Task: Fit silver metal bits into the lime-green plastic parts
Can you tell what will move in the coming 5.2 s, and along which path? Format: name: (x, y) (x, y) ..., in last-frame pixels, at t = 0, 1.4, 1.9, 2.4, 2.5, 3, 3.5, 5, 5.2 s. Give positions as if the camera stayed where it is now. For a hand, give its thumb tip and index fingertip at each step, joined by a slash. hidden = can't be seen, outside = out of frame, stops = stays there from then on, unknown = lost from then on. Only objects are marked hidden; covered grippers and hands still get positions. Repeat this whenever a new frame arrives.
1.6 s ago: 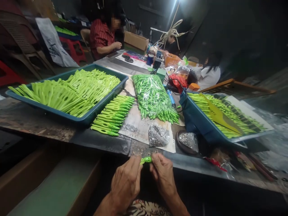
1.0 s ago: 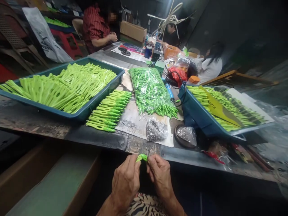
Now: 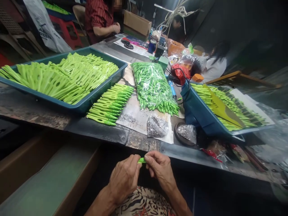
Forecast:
lime-green plastic part with darker green tip: (142, 161) (145, 164) (144, 158) (143, 152) (143, 152) (143, 147) (146, 137) (145, 134) (146, 134)
right hand: (146, 155)/(146, 161) (147, 165)/(142, 165) (159, 123)/(156, 125) (163, 131)/(159, 128) (165, 131)/(160, 130) unknown

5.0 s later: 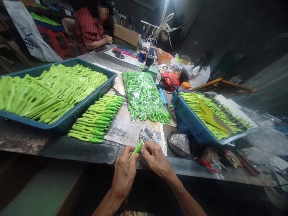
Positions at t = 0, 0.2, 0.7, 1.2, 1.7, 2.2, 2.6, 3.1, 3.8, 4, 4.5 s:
left hand: (138, 154)/(138, 154) (136, 154)/(139, 147) (136, 153)/(140, 145) (133, 154)/(138, 145) (133, 154)/(137, 145) (137, 153)/(139, 146) (137, 150)/(138, 146) (138, 154)/(138, 146) (137, 155)/(135, 149) stops
right hand: (142, 149)/(146, 155) (142, 148)/(146, 155) (141, 150)/(144, 155) (138, 149)/(142, 155) (137, 150)/(139, 151) (136, 151)/(136, 153) (135, 150)/(137, 152) (135, 151)/(138, 154) (153, 136)/(150, 137) (152, 137)/(148, 137) (155, 136)/(153, 139)

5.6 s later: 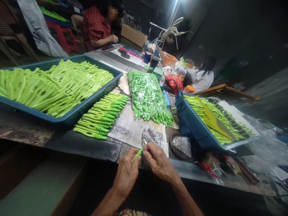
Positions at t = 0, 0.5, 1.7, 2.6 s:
lime-green plastic part with darker green tip: (139, 154) (141, 155) (139, 161) hidden
left hand: (140, 155)/(144, 152) (140, 157)/(144, 157) (140, 157)/(139, 164) (124, 163)/(129, 157)
right hand: (145, 151)/(146, 156) (145, 152)/(143, 149) (141, 154)/(141, 156) (133, 162)/(126, 164)

